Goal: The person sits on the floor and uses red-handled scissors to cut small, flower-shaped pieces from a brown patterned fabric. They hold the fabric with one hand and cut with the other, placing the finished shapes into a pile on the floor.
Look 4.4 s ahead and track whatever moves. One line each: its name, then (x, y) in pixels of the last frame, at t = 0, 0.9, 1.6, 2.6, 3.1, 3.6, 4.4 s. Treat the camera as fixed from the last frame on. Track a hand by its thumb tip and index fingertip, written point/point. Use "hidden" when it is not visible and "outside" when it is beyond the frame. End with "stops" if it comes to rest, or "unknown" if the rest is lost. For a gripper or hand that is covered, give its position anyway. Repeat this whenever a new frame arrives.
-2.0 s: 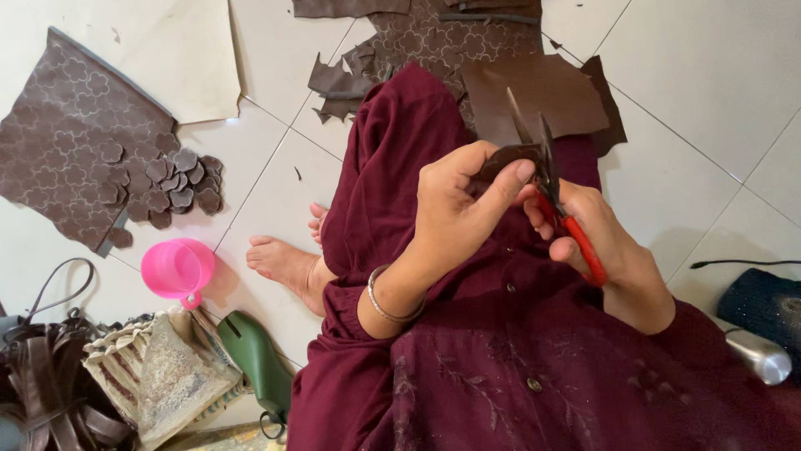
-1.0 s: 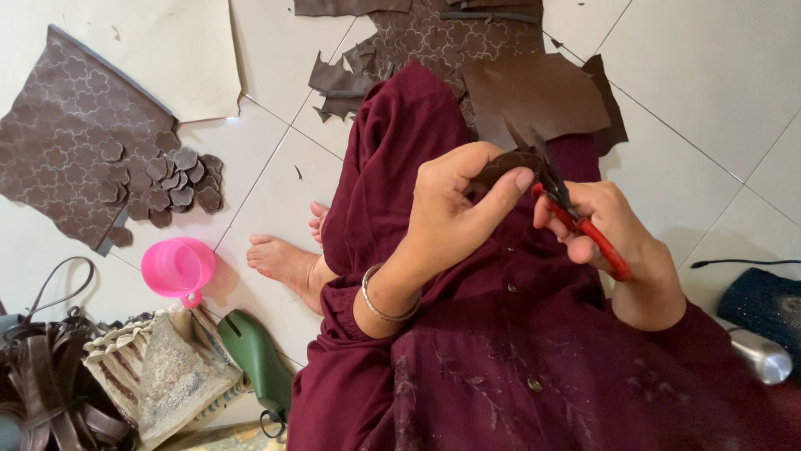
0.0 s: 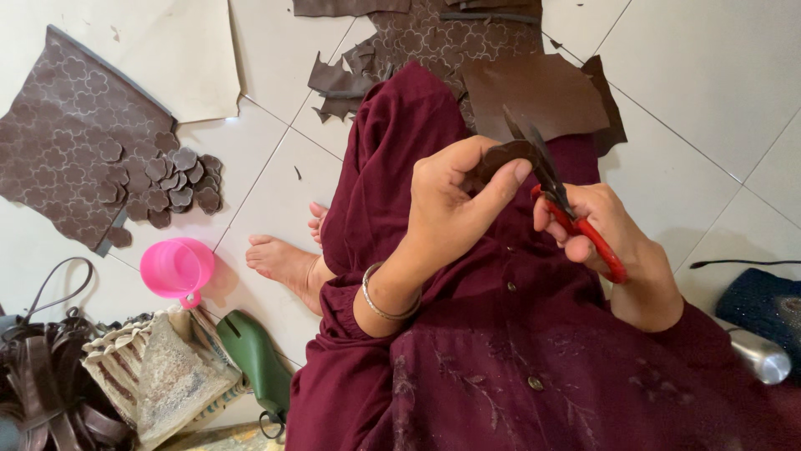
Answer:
red-handled scissors: (558, 200) (571, 155) (529, 75) (509, 94) (505, 99) (555, 117) (570, 134)
small brown flower cutout: (504, 157) (491, 122) (437, 120) (47, 168) hidden hidden hidden
brown patterned fabric sheet with ragged edge and folded flap: (482, 66) (482, 66) (482, 66) (482, 66) (482, 66) (384, 31) (412, 31)
left hand: (522, 165)/(516, 166) (505, 133)/(504, 134) (409, 106)/(420, 113) (18, 142)/(9, 152) (341, 68)/outside (417, 105)/(430, 97) (396, 83)/(388, 50)
right hand: (582, 251)/(547, 229) (584, 216)/(524, 175) (470, 113)/(478, 108) (473, 127)/(471, 132) (465, 131)/(461, 136) (510, 148)/(508, 144) (527, 154)/(524, 151)

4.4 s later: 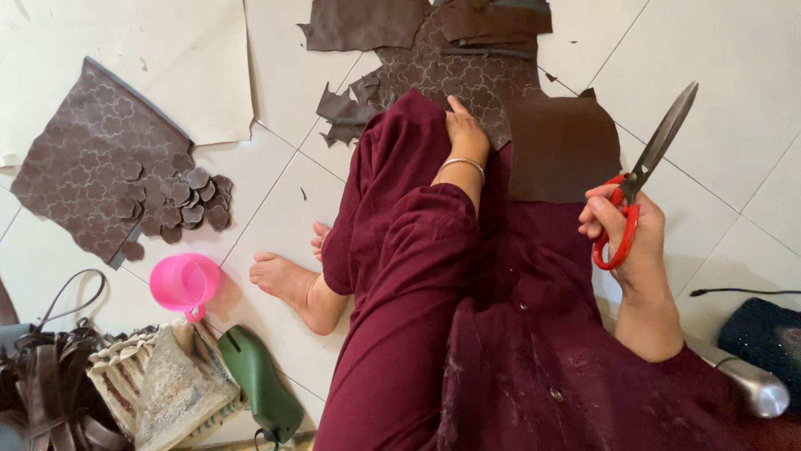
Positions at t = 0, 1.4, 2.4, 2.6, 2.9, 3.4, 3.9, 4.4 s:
red-handled scissors: (632, 183) (563, 169) (548, 214) (549, 220) (553, 221) (555, 223) (551, 219) (545, 216)
small brown flower cutout: hidden (505, 149) (510, 177) stops
left hand: (471, 134)/(464, 107) (506, 148)/(506, 148) (522, 186)/(519, 163) (527, 190)/(521, 172) (525, 192)/(517, 171) (524, 194)/(511, 171) (522, 191)/(510, 166) (523, 187)/(510, 166)
right hand: (596, 198)/(592, 195) (543, 185)/(534, 175) (552, 254)/(522, 224) (565, 263)/(526, 238) (570, 266)/(540, 246) (573, 267)/(553, 256) (576, 259)/(540, 253) (564, 258)/(535, 254)

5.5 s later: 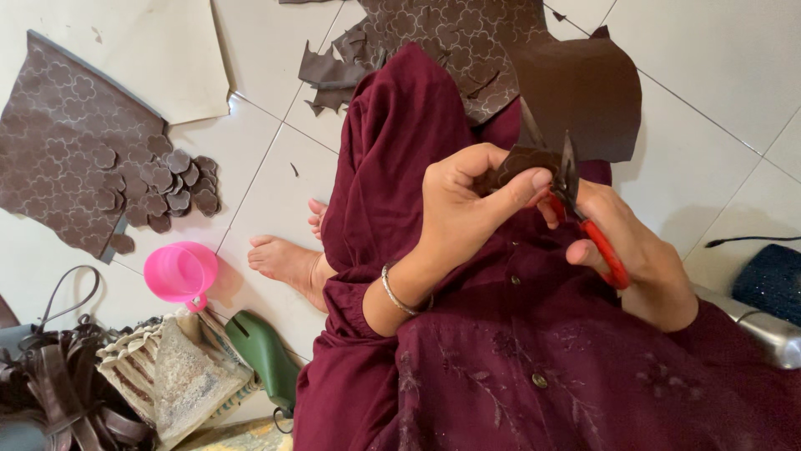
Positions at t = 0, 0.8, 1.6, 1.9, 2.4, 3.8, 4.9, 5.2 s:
red-handled scissors: (568, 203) (566, 202) (561, 196) (560, 191) (562, 189) (561, 199) (573, 185) (563, 199)
small brown flower cutout: (527, 167) (518, 167) (518, 162) (514, 155) (511, 152) (514, 158) (508, 150) (515, 156)
left hand: (534, 180)/(532, 179) (532, 178)/(518, 185) (534, 171)/(529, 171) (525, 167)/(514, 149) (516, 170)/(516, 156) (523, 172)/(520, 165) (516, 163)/(517, 151) (521, 172)/(521, 167)
right hand: (589, 259)/(559, 191) (597, 260)/(555, 222) (586, 253)/(550, 226) (568, 241)/(551, 224) (563, 251)/(530, 191) (578, 251)/(551, 226) (605, 243)/(540, 202) (593, 251)/(535, 209)

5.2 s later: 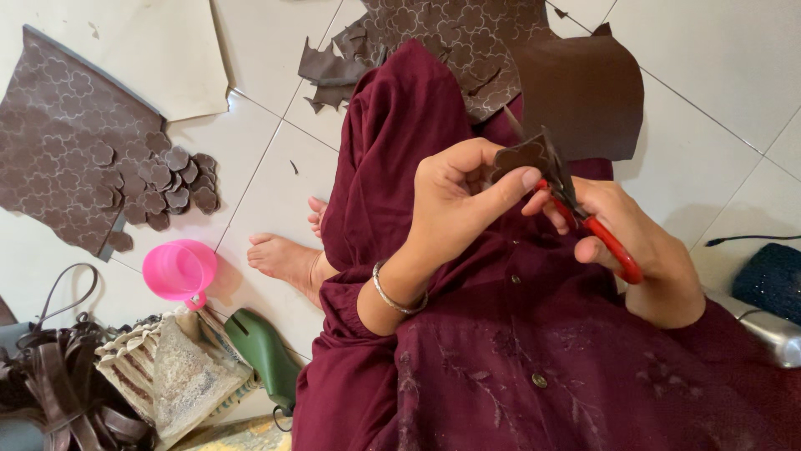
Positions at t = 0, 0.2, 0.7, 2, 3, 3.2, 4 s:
red-handled scissors: (567, 203) (567, 203) (569, 205) (569, 201) (589, 194) (613, 144) (582, 116)
small brown flower cutout: (519, 159) (519, 162) (517, 166) (518, 168) (513, 172) (502, 147) (497, 124)
left hand: (525, 176)/(525, 171) (530, 176)/(522, 178) (532, 174)/(525, 176) (529, 177)/(519, 184) (525, 182)/(509, 189) (515, 161)/(508, 155) (490, 138)/(487, 133)
right hand: (599, 258)/(538, 213) (597, 254)/(540, 219) (611, 261)/(559, 232) (599, 252)/(568, 231) (614, 246)/(602, 223) (621, 205)/(583, 186) (548, 149)/(536, 144)

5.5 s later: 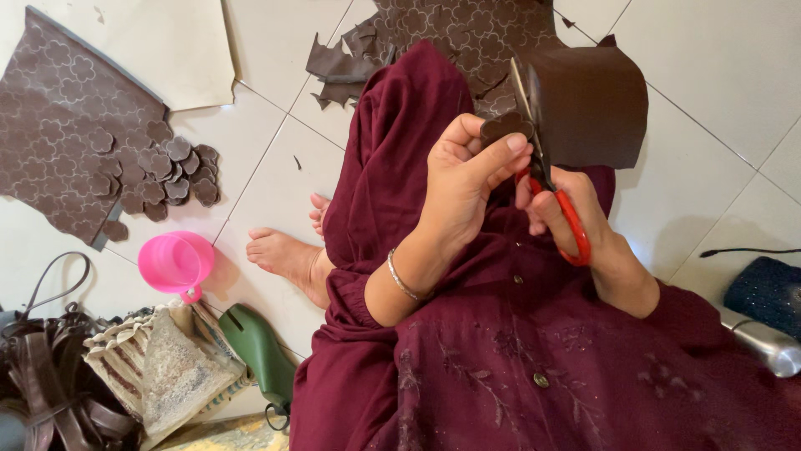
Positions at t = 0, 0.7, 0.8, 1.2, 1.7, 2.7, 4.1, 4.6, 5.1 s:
red-handled scissors: (539, 163) (676, 109) (671, 112) (634, 125) (609, 136) (567, 165) (575, 187) stops
small brown flower cutout: (506, 132) (177, 148) hidden hidden hidden hidden hidden hidden hidden
small brown flower cutout: hidden hidden hidden hidden hidden (537, 109) (547, 138) stops
brown patterned fabric sheet with ragged edge and folded flap: (503, 63) (503, 63) (503, 63) (506, 62) (520, 49) (509, 41) stops
left hand: (513, 137)/(496, 134) (148, 122)/(151, 129) (164, 114)/(145, 122) (502, 57)/(500, 39) (503, 73)/(491, 45) (538, 125)/(539, 121) (553, 156)/(552, 150) stops
right hand: (542, 200)/(524, 204) (641, 125)/(666, 139) (637, 128)/(652, 147) (606, 139)/(622, 160) (598, 175)/(615, 160) (584, 231)/(542, 179) (597, 260)/(539, 196) (604, 259)/(546, 207) (594, 256)/(545, 213)

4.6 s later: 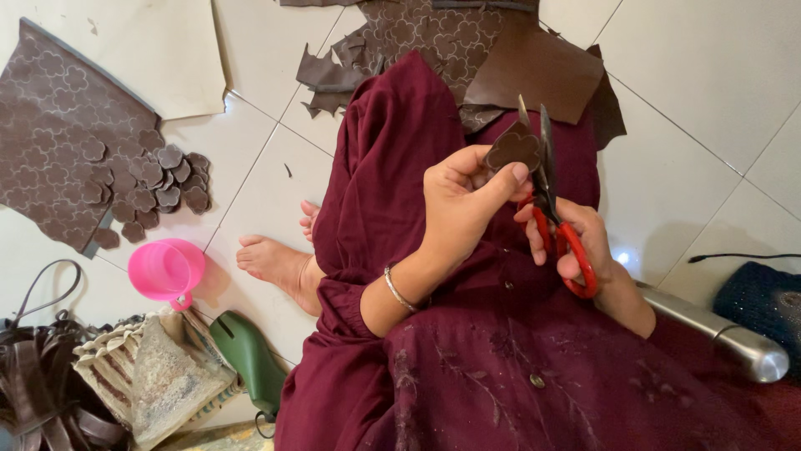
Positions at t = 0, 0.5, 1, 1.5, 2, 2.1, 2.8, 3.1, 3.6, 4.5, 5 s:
red-handled scissors: (546, 198) (544, 199) (542, 198) (547, 189) (548, 207) (548, 208) (547, 215) (545, 217) (553, 215) (545, 204) (546, 206)
small brown flower cutout: (514, 149) (515, 152) (512, 152) (513, 161) (503, 172) (504, 172) (507, 180) (506, 182) (502, 179) (504, 163) (505, 166)
left hand: (516, 168)/(518, 158) (519, 170)/(520, 162) (515, 168)/(517, 160) (509, 163)/(513, 168) (508, 172)/(505, 172) (508, 174)/(505, 172) (512, 182)/(505, 182) (514, 183)/(508, 183) (514, 180)/(501, 183) (512, 174)/(500, 166) (515, 177)/(505, 169)
right hand: (573, 269)/(522, 216) (564, 265)/(520, 221) (549, 249)/(523, 226) (569, 255)/(521, 198) (588, 280)/(522, 218) (588, 283)/(522, 223) (579, 279)/(524, 232) (573, 281)/(521, 233) (590, 282)/(538, 239) (581, 276)/(513, 201) (581, 267)/(518, 223)

